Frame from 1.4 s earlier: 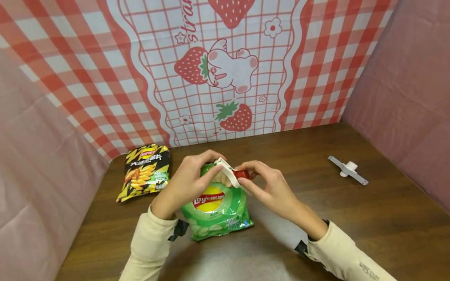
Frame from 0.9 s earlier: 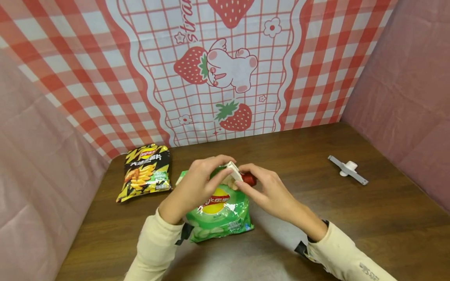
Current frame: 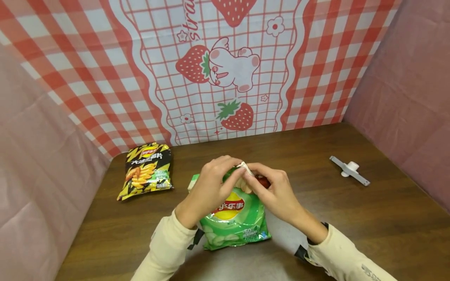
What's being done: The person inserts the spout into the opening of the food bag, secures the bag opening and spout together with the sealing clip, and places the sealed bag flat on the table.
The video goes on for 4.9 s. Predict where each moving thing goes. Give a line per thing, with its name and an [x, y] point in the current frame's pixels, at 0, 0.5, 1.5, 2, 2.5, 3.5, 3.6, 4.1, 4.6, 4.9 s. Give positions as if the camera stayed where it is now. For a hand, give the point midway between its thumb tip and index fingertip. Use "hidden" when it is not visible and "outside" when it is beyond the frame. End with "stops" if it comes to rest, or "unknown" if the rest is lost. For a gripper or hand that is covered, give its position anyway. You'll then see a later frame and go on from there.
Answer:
green Lay's chip bag: [231, 213] [231, 213] [224, 205] [224, 195] [226, 195] [242, 170] [247, 162] [262, 154] stops
cream sealing clip: [246, 169] [246, 169] [243, 173] [246, 167] [249, 169] [264, 143] [269, 137] [281, 134] [277, 139] [277, 141]
red-capped spout: [262, 182] [263, 182] [254, 177] [257, 172] [259, 172] [270, 141] [275, 135] hidden hidden hidden
left hand: [251, 168] [251, 168] [227, 159] [206, 172] [220, 205] [236, 178] [240, 170] [254, 159] [237, 162] [201, 175]
right hand: [246, 173] [247, 173] [243, 180] [247, 174] [259, 173] [267, 184] [271, 177] [282, 164] [285, 160] [279, 157]

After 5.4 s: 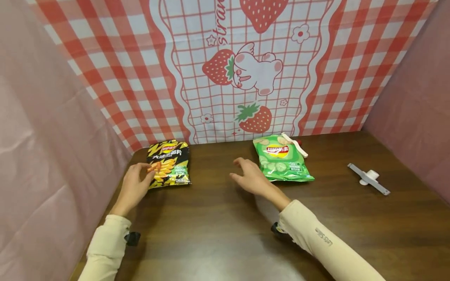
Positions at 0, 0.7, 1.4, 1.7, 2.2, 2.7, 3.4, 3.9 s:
black and yellow Lay's chip bag: [168, 163] [168, 164] [183, 179] [184, 177] [187, 170] [206, 167] [261, 178] [259, 190]
left hand: [159, 169] [154, 172] [173, 182] [173, 180] [175, 179] [196, 176] [248, 189] [245, 186]
right hand: [236, 168] [194, 172] [208, 175] [208, 174] [212, 168] [231, 167] [286, 181] [288, 192]

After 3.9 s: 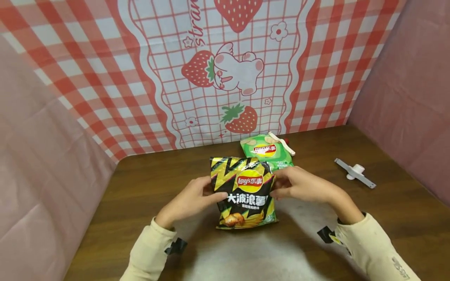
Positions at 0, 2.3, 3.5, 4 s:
black and yellow Lay's chip bag: [244, 194] [256, 214] [262, 216] [261, 216]
grey sealing clip: [354, 173] hidden [302, 156] [268, 175]
white-capped spout: [357, 169] hidden [310, 156] [271, 172]
left hand: [231, 190] [234, 195] [240, 177] [259, 171]

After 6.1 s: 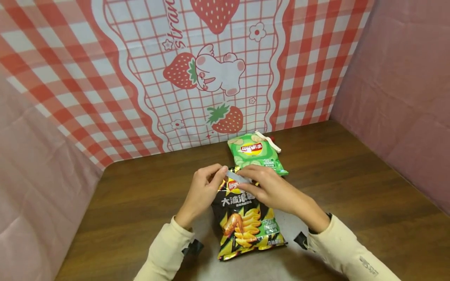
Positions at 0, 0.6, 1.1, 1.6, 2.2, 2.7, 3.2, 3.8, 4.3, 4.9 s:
grey sealing clip: [239, 179] [229, 175] [230, 175] [224, 175] [218, 172] [227, 172] [179, 168] [198, 169] [195, 175] [195, 175]
white-capped spout: hidden [246, 177] [248, 177] [244, 178] [239, 178] [247, 160] [246, 163] [248, 164] [250, 165] [256, 161]
left hand: [232, 173] [226, 171] [229, 172] [223, 169] [215, 160] [195, 155] [153, 166] [180, 179] [189, 190] [227, 167]
right hand: [238, 181] [240, 181] [242, 179] [239, 181] [240, 176] [253, 159] [251, 162] [253, 162] [254, 163] [259, 158]

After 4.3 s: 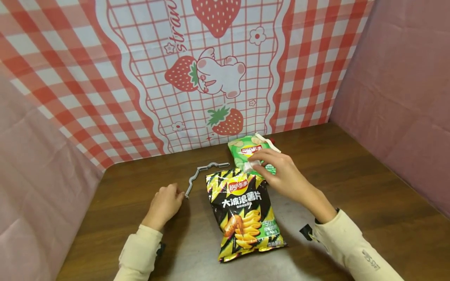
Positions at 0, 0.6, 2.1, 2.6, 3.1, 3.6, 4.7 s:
black and yellow Lay's chip bag: [244, 213] [246, 214] [236, 194] [234, 192] [235, 197] [234, 201] [225, 202]
white-capped spout: [250, 166] [256, 162] [259, 162] [257, 161] [251, 169] [249, 172] [248, 178]
left hand: [190, 192] [228, 169] [223, 160] [222, 162] [228, 169] [234, 178] [243, 183]
right hand: [255, 164] [259, 159] [267, 155] [264, 158] [255, 168] [252, 173] [250, 179]

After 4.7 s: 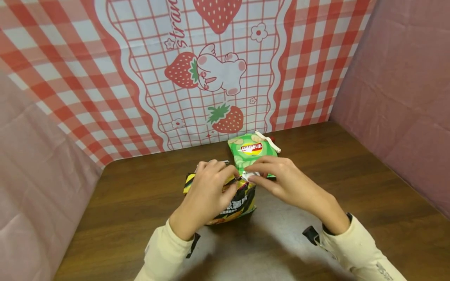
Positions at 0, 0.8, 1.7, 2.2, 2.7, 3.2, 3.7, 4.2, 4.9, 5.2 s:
black and yellow Lay's chip bag: [225, 201] [224, 203] [210, 219] [200, 222] [172, 218] [165, 218] stops
grey sealing clip: [219, 162] [219, 162] [219, 162] [219, 162] [219, 162] [219, 162] [173, 167] [191, 171] [186, 159] [179, 161]
white-capped spout: [248, 176] [249, 178] [234, 190] [219, 196] [191, 186] [185, 185] stops
left hand: [243, 181] [244, 182] [229, 196] [213, 199] [186, 190] [180, 188] stops
right hand: [251, 178] [247, 184] [235, 193] [225, 195] [228, 185] [207, 175] [202, 171] [211, 173] [208, 155] [205, 161]

